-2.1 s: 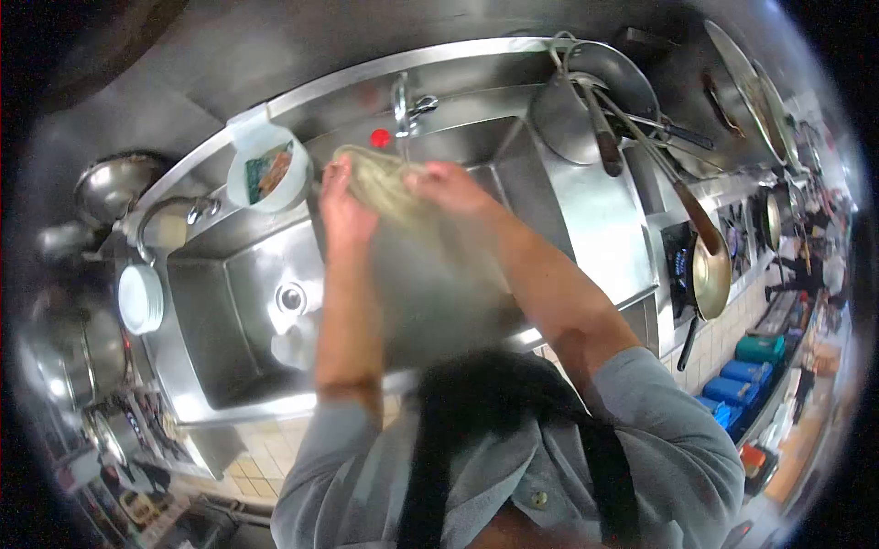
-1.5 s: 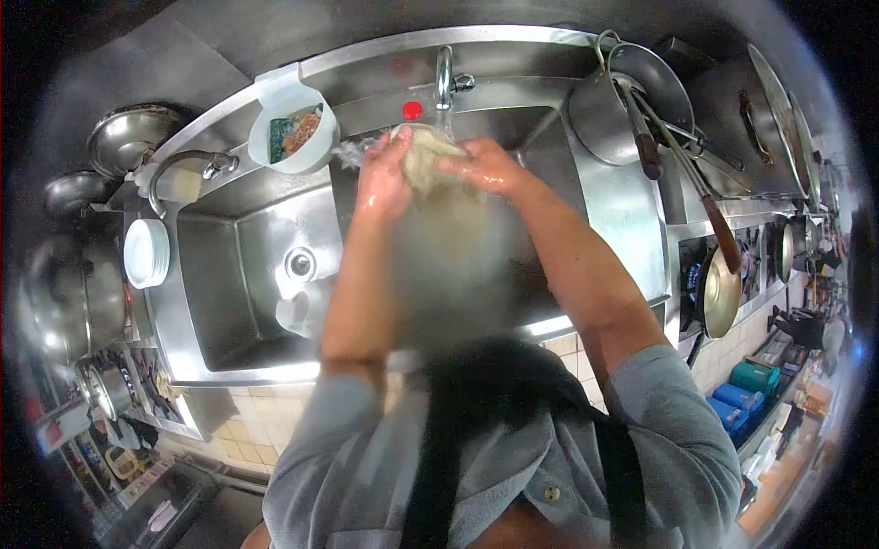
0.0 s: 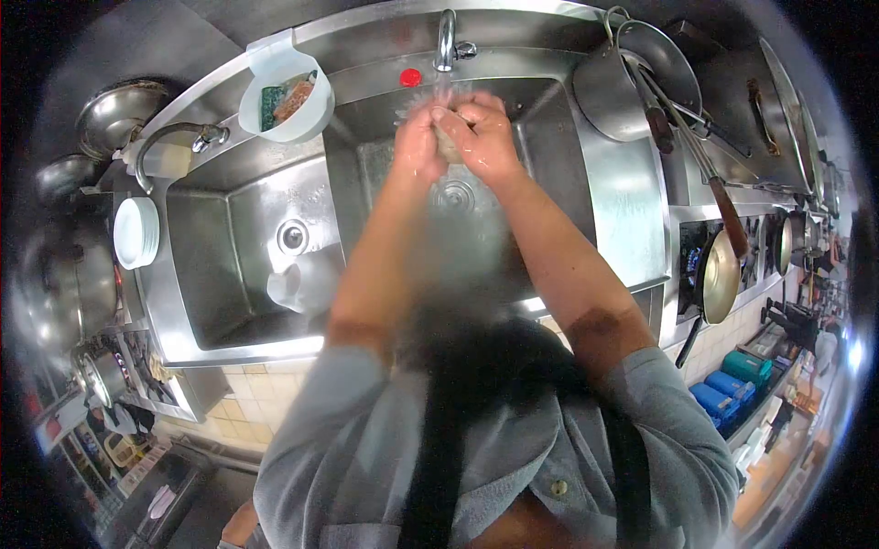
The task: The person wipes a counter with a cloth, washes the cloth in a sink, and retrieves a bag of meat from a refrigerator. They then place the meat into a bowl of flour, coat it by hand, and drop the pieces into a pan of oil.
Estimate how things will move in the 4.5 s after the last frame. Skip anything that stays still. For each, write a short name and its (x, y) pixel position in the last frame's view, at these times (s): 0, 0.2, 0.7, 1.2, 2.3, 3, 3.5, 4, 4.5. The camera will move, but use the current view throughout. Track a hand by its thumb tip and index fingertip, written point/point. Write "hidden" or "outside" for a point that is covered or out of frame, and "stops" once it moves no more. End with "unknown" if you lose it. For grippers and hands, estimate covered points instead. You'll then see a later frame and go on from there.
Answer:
pale yellow cloth: (448, 137) (453, 132) (440, 115) (424, 98) (475, 168) (440, 159) (449, 126) stops
left hand: (438, 91)/(453, 94) (456, 89)/(450, 84) (466, 111)/(448, 105) (444, 80)/(440, 73) (445, 134)/(439, 119) (451, 125)/(440, 114) (440, 119)/(436, 110) (452, 85)/(441, 86) (473, 112)/(454, 101)
right hand: (440, 114)/(451, 112) (439, 126)/(448, 101) (445, 137)/(450, 119) (428, 137)/(435, 125) (425, 120)/(432, 107) (439, 84)/(446, 90) (476, 91)/(472, 100) (434, 126)/(456, 94) (431, 142)/(437, 123)

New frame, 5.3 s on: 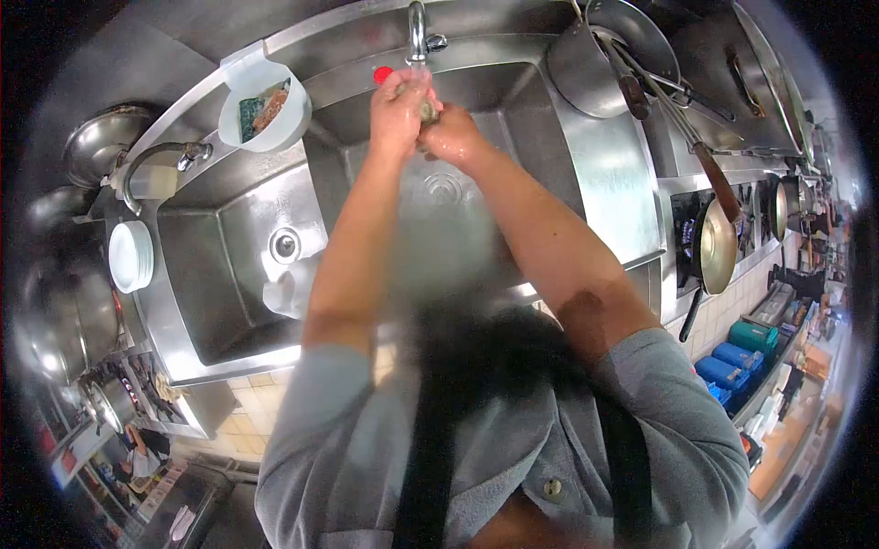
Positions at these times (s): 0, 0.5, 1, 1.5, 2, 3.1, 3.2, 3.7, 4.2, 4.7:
pale yellow cloth: (429, 113) (488, 67) (531, 40) (422, 116) (429, 143) (440, 129) (451, 143) (467, 201) (478, 247) (601, 220)
left hand: (422, 70)/(423, 74) (453, 137)/(446, 151) (396, 186)/(397, 180) (397, 143)/(401, 141) (421, 114)/(420, 112) (438, 118)/(429, 107) (458, 128)/(451, 117) (443, 191)/(441, 200) (496, 185)/(490, 207) (631, 194)/(620, 163)
right hand: (413, 131)/(421, 121) (438, 185)/(446, 177) (513, 42)/(526, 37) (432, 115)/(425, 101) (430, 114)/(429, 89) (464, 136)/(440, 123) (447, 172)/(442, 140) (435, 242)/(434, 230) (491, 259)/(494, 230) (599, 347)/(601, 343)

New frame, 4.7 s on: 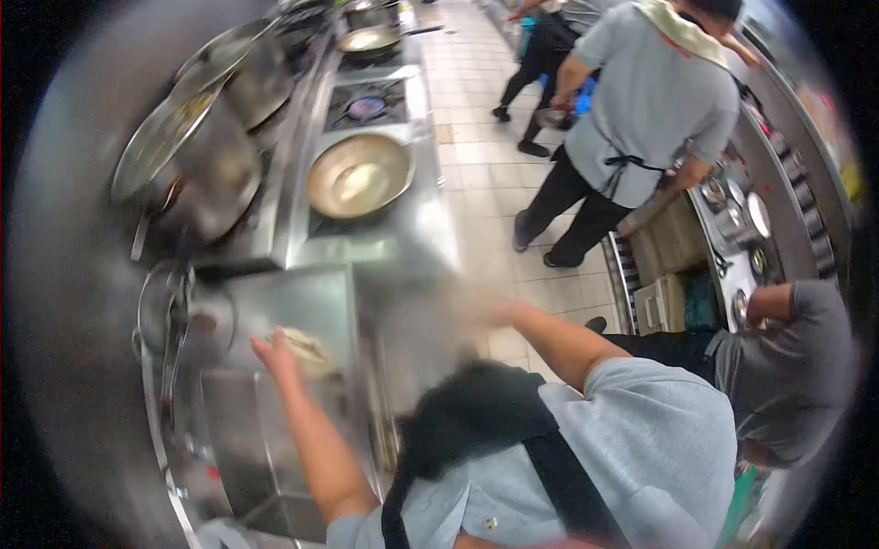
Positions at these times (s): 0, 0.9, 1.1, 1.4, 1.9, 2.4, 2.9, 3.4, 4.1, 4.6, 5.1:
pale yellow cloth: (306, 353) (288, 285) (287, 285) (295, 286) (309, 287) (327, 287) stops
left hand: (277, 327)/(258, 328) (311, 282)/(280, 274) (311, 285)/(281, 276) unknown
right hand: (468, 321)/(469, 311) (549, 320)/(553, 327) (544, 309)/(549, 318) (534, 315)/(539, 322) (557, 292)/(558, 298) (560, 278)/(571, 287) (566, 282)/(575, 291) (545, 272)/(552, 278) (563, 280)/(566, 281) (571, 295)/(566, 294) (567, 291)/(569, 297)

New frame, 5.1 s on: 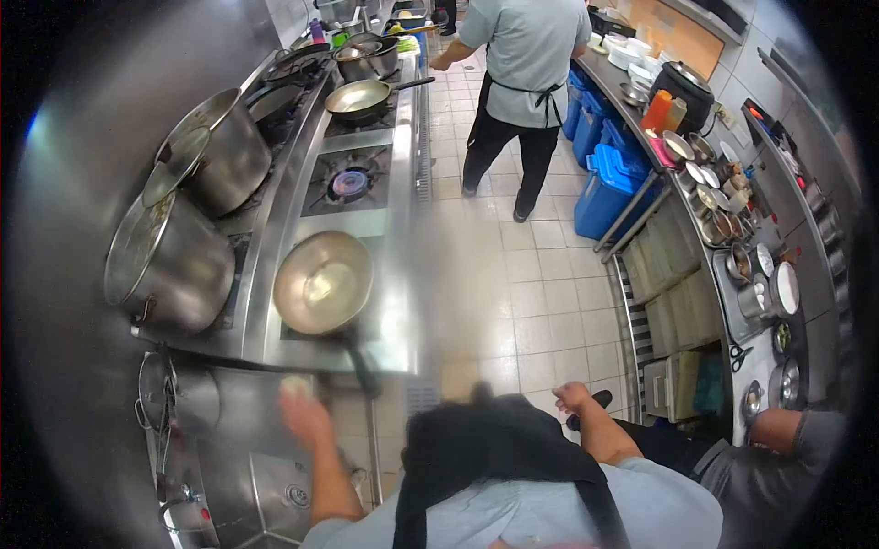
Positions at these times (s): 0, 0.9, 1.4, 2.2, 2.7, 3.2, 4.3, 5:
left hand: (311, 400)/(298, 383) (447, 445)/(451, 423) (531, 495)/(535, 491) outside unknown
right hand: (553, 392)/(556, 397) outside outside outside outside outside unknown

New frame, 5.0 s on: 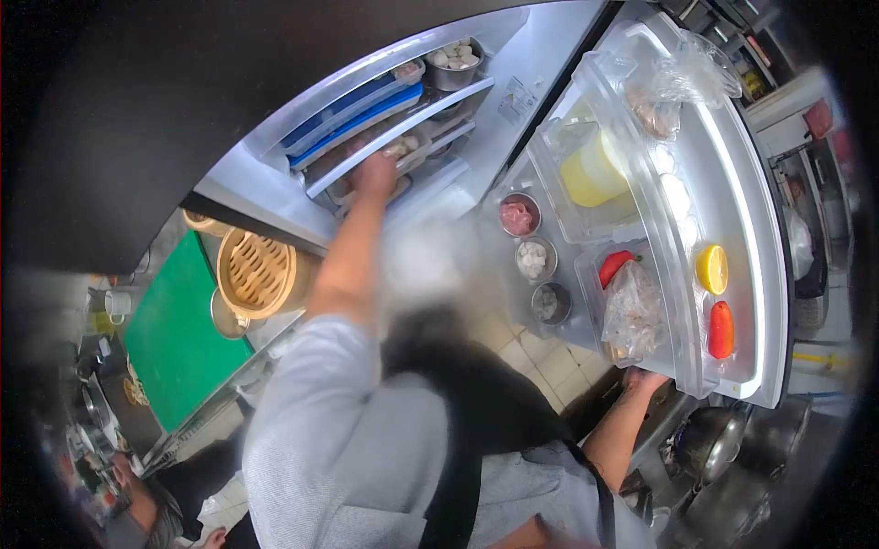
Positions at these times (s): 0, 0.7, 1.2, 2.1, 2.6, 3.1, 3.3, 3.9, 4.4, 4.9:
refrigerator door: (639, 240) (617, 188) (521, 151) hidden hidden hidden hidden hidden hidden hidden
plastic bag of meat: (391, 148) (306, 423) (338, 494) (228, 491) (291, 530) outside outside outside outside outside
left hand: (387, 151)/(377, 145) (271, 446)/(267, 413) (324, 500)/(315, 484) (227, 501)/(228, 501) outside outside outside outside outside outside
right hand: (677, 344)/(669, 325) (651, 349)/(644, 334) (403, 468)/(389, 437) (229, 480)/(221, 475) (239, 440)/(236, 435) (254, 426)/(256, 423) (241, 451)/(242, 447) (230, 479)/(230, 476) (220, 494)/(221, 491) (215, 492)/(216, 491)

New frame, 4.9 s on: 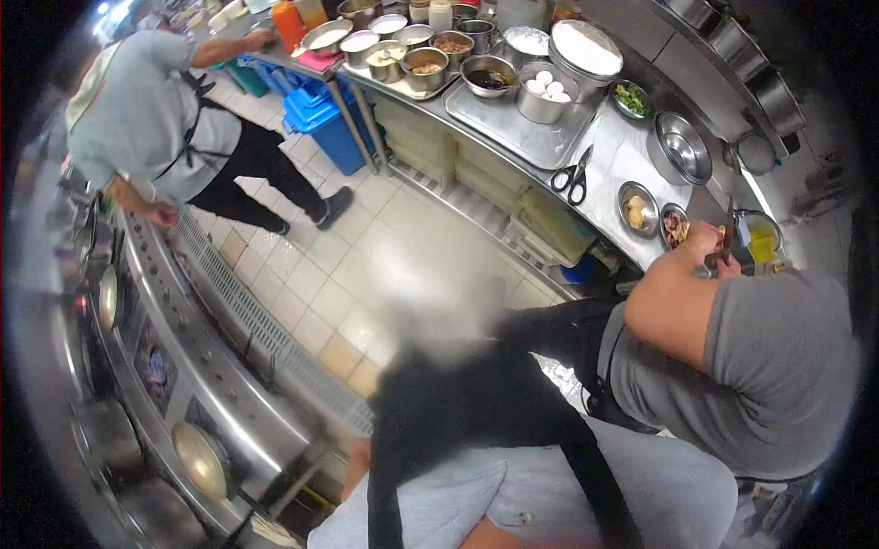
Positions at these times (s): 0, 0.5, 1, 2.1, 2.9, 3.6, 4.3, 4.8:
plastic bag of meat: (335, 370) (299, 265) hidden (328, 247) (489, 47) (491, 52) (374, 117) (307, 319)
metal bowl of off-white flour: (586, 48) (586, 48) (587, 52) (597, 36) (525, 21) (518, 28) (508, 23) (508, 23)
metal bowl of bright white starch: hidden hidden hidden (582, 53) (582, 53) (589, 53) (600, 72) (547, 32)
left hand: (378, 441)/(371, 439) (297, 280)/(296, 277) (334, 298)/(327, 292) (323, 255)/(319, 247) (485, 27)/(476, 29) (492, 32)/(486, 42) (366, 105)/(363, 108) (328, 307)/(317, 319)
right hand: (558, 363)/(561, 365) (534, 207)/(532, 213) (621, 70)/(624, 76) (630, 58)/(628, 61) (560, 42)/(560, 44) (607, 65)/(613, 68) (643, 76)/(646, 77) (585, 36)/(588, 39)

